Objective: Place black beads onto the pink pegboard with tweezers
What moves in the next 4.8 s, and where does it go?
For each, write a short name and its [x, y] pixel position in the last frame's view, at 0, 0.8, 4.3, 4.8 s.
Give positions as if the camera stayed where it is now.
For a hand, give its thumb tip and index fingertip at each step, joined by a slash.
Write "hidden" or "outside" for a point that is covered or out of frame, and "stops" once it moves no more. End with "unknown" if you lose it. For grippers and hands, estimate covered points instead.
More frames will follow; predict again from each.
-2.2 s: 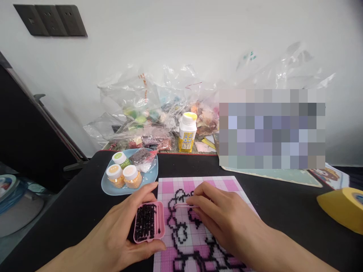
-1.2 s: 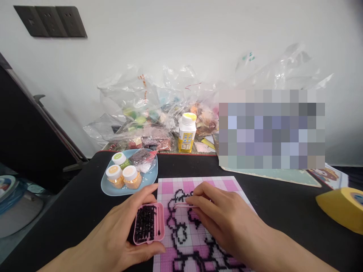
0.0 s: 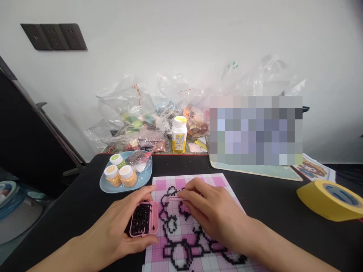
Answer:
small pink tray of black beads: [144, 219] [146, 219] [121, 237] [128, 233]
pink tweezers: [179, 198] [173, 209] [167, 214] [176, 212]
left hand: [153, 236]/[153, 188] [157, 238]/[149, 184] outside/[101, 247] [130, 237]/[126, 193]
right hand: [189, 198]/[177, 198] [185, 209]/[171, 207] [175, 215]/[164, 213] [180, 216]/[172, 215]

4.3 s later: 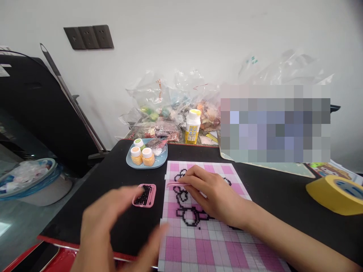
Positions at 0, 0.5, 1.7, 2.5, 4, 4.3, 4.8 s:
small pink tray of black beads: [144, 196] [149, 195] [166, 184] [159, 185] [154, 187] [154, 187] [165, 162]
pink tweezers: [180, 184] [187, 182] [187, 185] [193, 174] [191, 180] [191, 178] [194, 175]
left hand: [141, 232]/[132, 198] [150, 199]/[148, 166] [169, 190]/[173, 177] [164, 192]/[166, 178] [154, 194]/[161, 176] [155, 192]/[161, 176] [176, 169]/[173, 157]
right hand: [187, 184]/[177, 184] [191, 184]/[184, 184] [191, 185]/[185, 185] [196, 175]/[192, 176] [194, 179]/[190, 180] [195, 178]/[190, 179] [197, 176]/[191, 176]

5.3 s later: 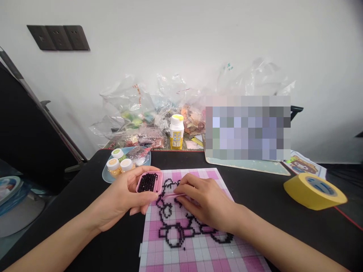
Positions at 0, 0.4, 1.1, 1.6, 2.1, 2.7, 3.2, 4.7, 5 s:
small pink tray of black beads: [150, 182] [145, 177] [143, 177] [146, 179] [145, 178] [146, 180] [154, 191] [144, 177] [142, 176]
pink tweezers: [177, 195] [179, 194] [186, 183] [195, 166] [192, 180] [187, 178] [179, 190] [183, 183] [180, 186]
left hand: [162, 190]/[161, 173] [157, 185]/[156, 166] [158, 186]/[156, 169] [161, 189]/[155, 171] [163, 186]/[155, 168] [163, 190]/[156, 172] [172, 210]/[165, 180] [160, 185]/[151, 170] [159, 181]/[151, 169]
right hand: [179, 195]/[175, 195] [180, 196]/[177, 193] [187, 185]/[185, 183] [193, 167]/[195, 169] [188, 179]/[192, 183] [189, 181]/[185, 180] [184, 192]/[177, 190] [188, 185]/[181, 184] [185, 186]/[180, 188]

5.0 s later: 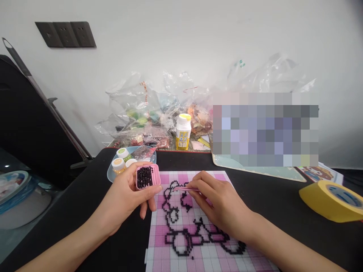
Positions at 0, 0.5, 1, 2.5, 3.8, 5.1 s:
pink tweezers: [187, 189] [183, 195] stops
right hand: [193, 189]/[187, 191] [188, 194]/[184, 198] stops

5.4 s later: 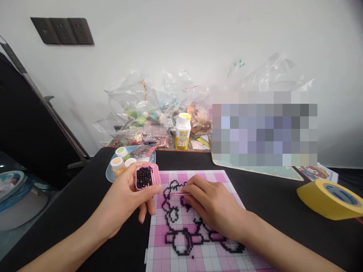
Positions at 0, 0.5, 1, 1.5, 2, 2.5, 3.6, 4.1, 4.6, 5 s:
pink tweezers: [183, 193] [184, 192] [180, 189] [179, 189] [179, 186] [181, 188] [183, 190] stops
left hand: [164, 183]/[156, 172] [164, 184]/[156, 172] [164, 183]/[156, 172] [165, 184]/[156, 172] [168, 191]/[159, 177] [165, 186]/[157, 174] stops
right hand: [187, 194]/[184, 196] [188, 192]/[184, 195] [189, 190]/[180, 191] [187, 190]/[180, 192] [187, 188]/[179, 186] [188, 189]/[181, 189] [189, 191]/[183, 192] [187, 192]/[183, 193] stops

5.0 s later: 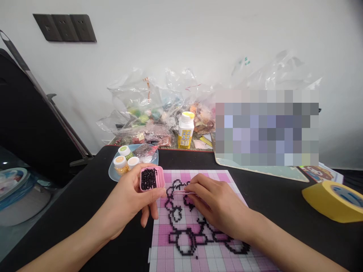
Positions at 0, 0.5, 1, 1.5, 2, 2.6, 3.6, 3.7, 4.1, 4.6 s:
small pink tray of black beads: [152, 178] [156, 185] [154, 179] [153, 179] stops
pink tweezers: [185, 192] [185, 188] [188, 191] [185, 196] [184, 197] [185, 194] [196, 179] [196, 183] [193, 183] [189, 191]
left hand: [169, 186]/[161, 175] [174, 196]/[165, 178] [173, 186]/[166, 175] [171, 186]/[164, 173] [171, 187]/[164, 173] [170, 185]/[163, 172] [172, 184]/[161, 168] [172, 183]/[161, 167] [174, 185]/[164, 170] [172, 182]/[162, 169]
right hand: [190, 193]/[185, 195] [195, 191]/[186, 187] [194, 192]/[188, 191] [192, 197]/[186, 196] [192, 197]/[186, 197] [192, 195]/[186, 195] [201, 180]/[196, 178] [198, 183]/[198, 183] [198, 185]/[194, 183] [195, 192]/[190, 192]

